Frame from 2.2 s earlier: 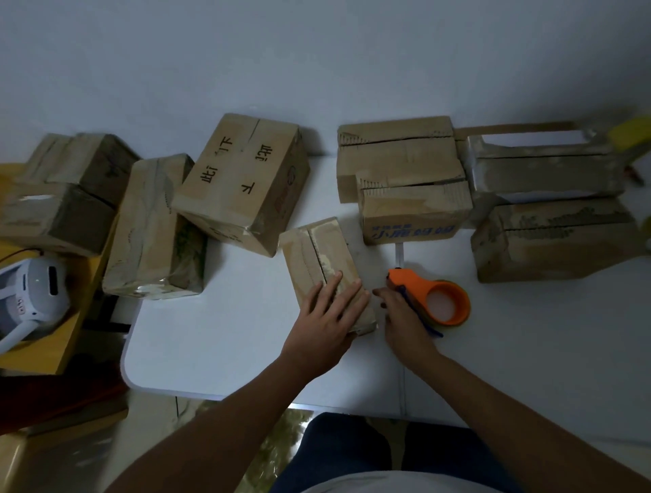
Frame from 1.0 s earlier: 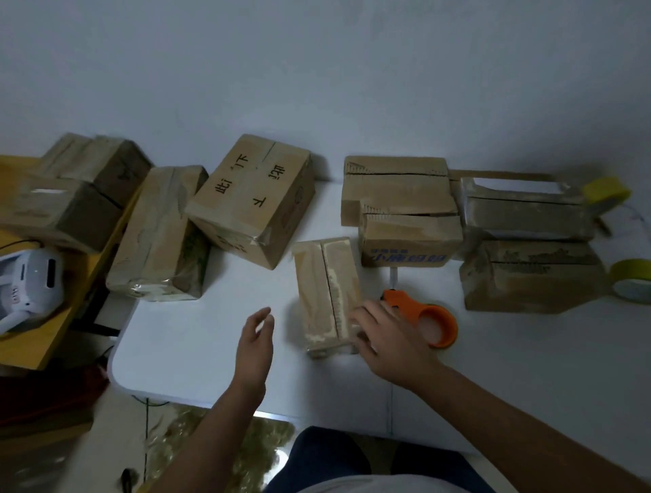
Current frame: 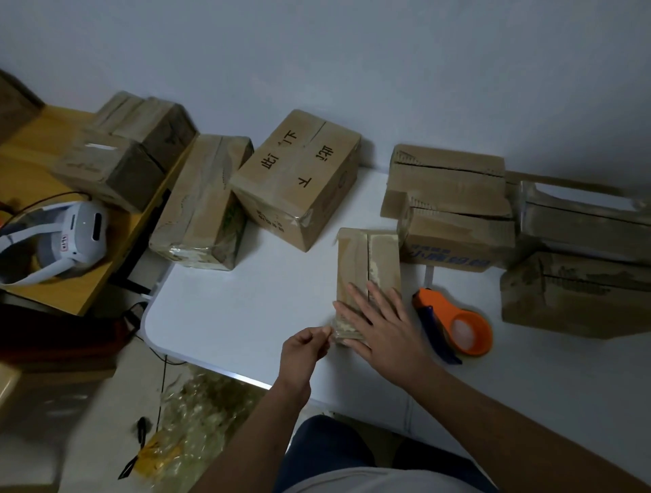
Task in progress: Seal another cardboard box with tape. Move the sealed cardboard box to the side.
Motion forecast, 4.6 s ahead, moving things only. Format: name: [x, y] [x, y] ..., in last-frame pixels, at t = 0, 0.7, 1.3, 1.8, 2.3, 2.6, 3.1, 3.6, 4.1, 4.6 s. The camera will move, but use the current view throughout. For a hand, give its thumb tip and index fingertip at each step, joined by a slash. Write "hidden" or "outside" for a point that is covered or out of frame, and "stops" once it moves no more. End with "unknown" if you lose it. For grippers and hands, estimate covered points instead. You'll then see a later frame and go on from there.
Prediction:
small cardboard box with torn pale patches: [367, 285] [369, 283] [369, 284] [369, 288] [308, 295] [250, 283] [245, 275] stops
small cardboard box with blue print: [456, 238] [456, 238] [456, 238] [456, 238] [456, 238] [456, 238] [456, 238] [456, 238] [454, 235] [453, 251]
orange and blue tape dispenser: [453, 325] [453, 325] [453, 325] [453, 325] [453, 325] [453, 325] [450, 320] [499, 304] [560, 296] [517, 285]
left hand: [329, 330]/[332, 340] [338, 325]/[335, 328] [339, 339]/[340, 326] [333, 336]/[327, 316] [343, 311]/[332, 265] [278, 293]/[271, 252] [331, 296]/[347, 269] [421, 272]/[440, 243] [438, 255]/[460, 225] [427, 275]/[452, 235]
right hand: [347, 336]/[341, 301] [349, 336]/[342, 300] [347, 337]/[344, 300] [362, 311]/[361, 277] [350, 292]/[342, 291] [348, 295]/[343, 301] [430, 343]/[446, 335] [527, 313]/[512, 315] [597, 273]/[583, 311] [546, 261]/[544, 297]

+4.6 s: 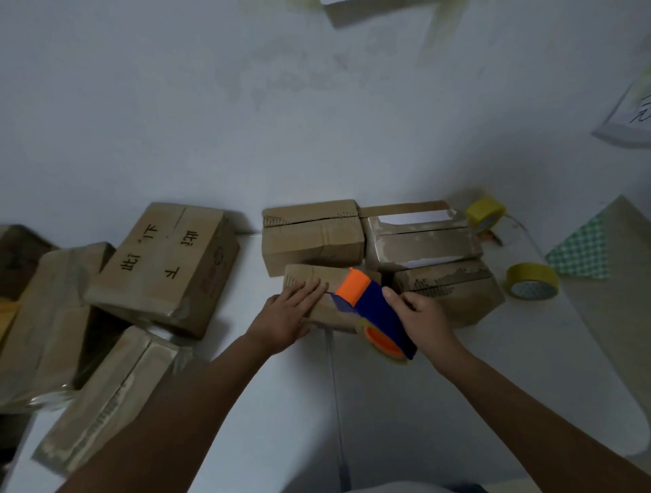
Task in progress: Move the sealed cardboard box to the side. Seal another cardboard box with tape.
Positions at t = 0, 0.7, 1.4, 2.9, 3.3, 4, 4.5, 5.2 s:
small cardboard box with blue print: [328, 297] [347, 316] [349, 367] [345, 363] [345, 363] [345, 363] [346, 365] [347, 358]
orange and blue tape dispenser: [375, 314] [393, 311] [363, 348] [353, 348] [347, 349] [344, 350] [347, 351] [411, 359]
left hand: [313, 326]/[320, 283] [325, 342]/[336, 291] [319, 353]/[324, 323] [272, 326]/[274, 334] [279, 337]/[281, 343] [279, 354]/[295, 344] [311, 382]/[319, 310] [312, 378]/[322, 315]
right hand: [383, 289]/[395, 319] [403, 285]/[418, 315] [367, 324]/[380, 340] [349, 325]/[373, 336] [341, 325]/[367, 333] [338, 327]/[364, 335] [336, 323]/[363, 333] [398, 338]/[432, 352]

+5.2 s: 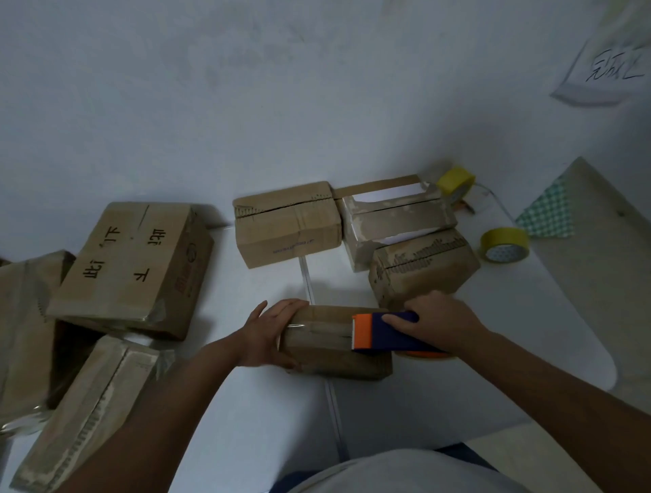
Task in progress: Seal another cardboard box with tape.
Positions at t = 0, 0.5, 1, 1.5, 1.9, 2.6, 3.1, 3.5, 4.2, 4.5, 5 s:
small cardboard box with blue print: [335, 341] [295, 340] [296, 339] [298, 338] [269, 333] [271, 333] [270, 328] [269, 318] [272, 305] stops
orange and blue tape dispenser: [397, 333] [352, 339] [354, 341] [382, 348] [356, 349] [370, 356] [370, 356] [363, 350] [381, 331] [378, 336] [378, 336]
left hand: [301, 364]/[305, 301] [272, 355]/[274, 298] [288, 320]/[282, 289] [300, 322]/[299, 292] [291, 322]/[294, 306] [299, 322]/[296, 290] [330, 332]/[313, 299] [328, 318]/[311, 287] [311, 352]/[312, 305] [297, 357]/[294, 303] [285, 364]/[296, 310]
right hand: [383, 314]/[416, 324] [341, 320]/[368, 325] [344, 322]/[371, 331] [374, 329]/[398, 342] [349, 331]/[372, 344] [363, 338]/[391, 351] [361, 339]/[388, 352] [353, 334]/[375, 346] [378, 344]/[385, 342] [351, 354]/[328, 354] [337, 343]/[332, 334]

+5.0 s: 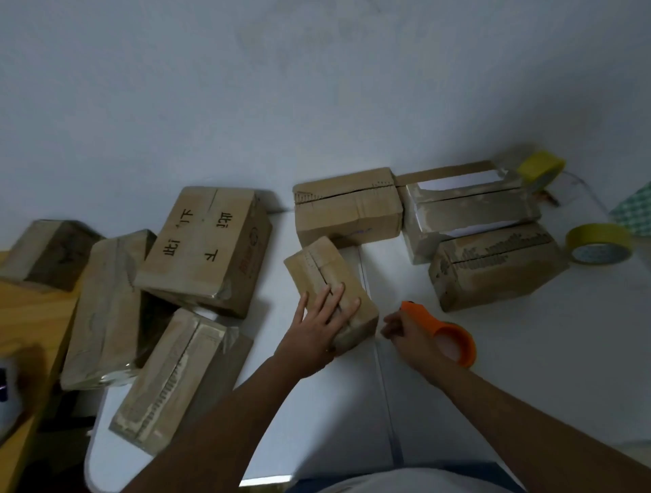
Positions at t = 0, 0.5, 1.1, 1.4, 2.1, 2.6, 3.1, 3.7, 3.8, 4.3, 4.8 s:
small cardboard box with blue print: [331, 295] [342, 291] [349, 284] [349, 284] [349, 284] [349, 284] [349, 284] [349, 284] [349, 284] [349, 284] [343, 285]
orange and blue tape dispenser: [438, 334] [439, 332] [446, 322] [442, 316] [441, 324] [436, 328] [431, 329] [436, 322] [435, 320] [424, 321] [403, 340]
left hand: [340, 352]/[354, 300] [341, 350]/[352, 307] [362, 304]/[365, 284] [384, 286]/[395, 299] [389, 306]/[397, 310] [384, 303]/[391, 317] [348, 311]/[357, 316] [302, 306]/[307, 319] [301, 305]/[308, 318] [320, 308]/[306, 321] [311, 302]/[295, 312]
right hand: [395, 337]/[389, 327] [428, 348]/[435, 346] [456, 297]/[465, 324] [451, 289]/[462, 313] [448, 297]/[457, 316] [442, 305]/[453, 323] [425, 314]/[449, 323] [419, 305]/[453, 313] [418, 304]/[451, 311] [405, 305]/[439, 313] [393, 326]/[421, 335]

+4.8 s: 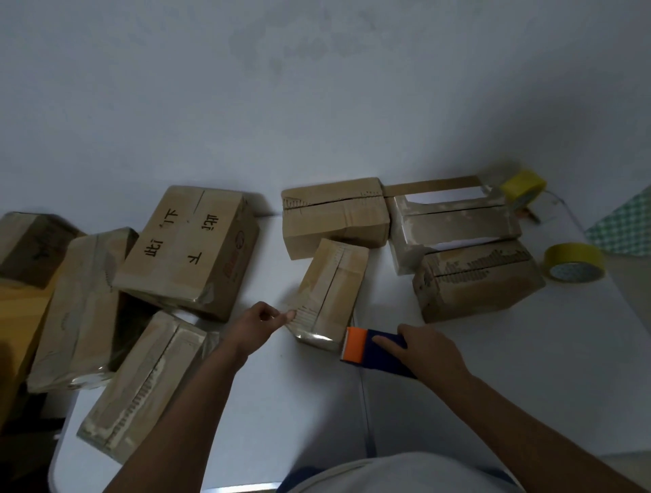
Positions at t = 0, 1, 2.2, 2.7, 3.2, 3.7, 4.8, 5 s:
small cardboard box with blue print: [328, 295] [327, 295] [313, 298] stops
orange and blue tape dispenser: [384, 352] [386, 354] [405, 344] [411, 347] [414, 338] stops
left hand: [294, 311]/[278, 320] [347, 312]/[354, 282] [349, 319]/[352, 316] [348, 320]/[348, 319] [348, 318]/[351, 317] [329, 307]/[337, 302] [340, 338]/[335, 294] [339, 338]/[335, 294]
right hand: [375, 338]/[402, 347] [376, 337]/[407, 351] [398, 325]/[420, 328] [401, 327]/[425, 344] [383, 330]/[380, 323] [372, 327]/[368, 330] [360, 321]/[356, 324] [359, 319]/[360, 324]

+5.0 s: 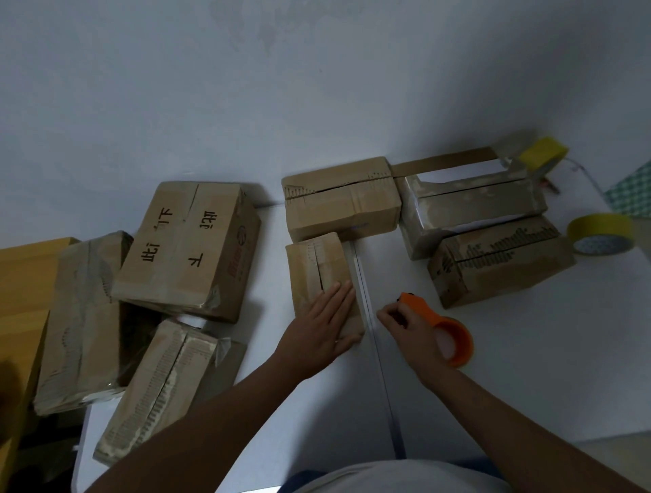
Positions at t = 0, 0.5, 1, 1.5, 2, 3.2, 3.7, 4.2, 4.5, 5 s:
small cardboard box with blue print: [324, 291] [324, 288] [323, 289] [323, 291] [329, 290] [342, 318] [344, 317] stops
left hand: [358, 335]/[350, 289] [356, 336]/[348, 294] [356, 335]/[348, 293] [356, 343]/[347, 294] [356, 351]/[355, 296] [289, 357]/[294, 358] [304, 348]/[308, 351] [308, 345]/[302, 337] [295, 360]/[306, 339] [309, 366]/[321, 329]
right hand: [378, 313]/[379, 318] [362, 308]/[358, 315] [374, 331]/[363, 320] [376, 337]/[367, 325] [352, 338]/[358, 327] [316, 367]/[326, 322] stops

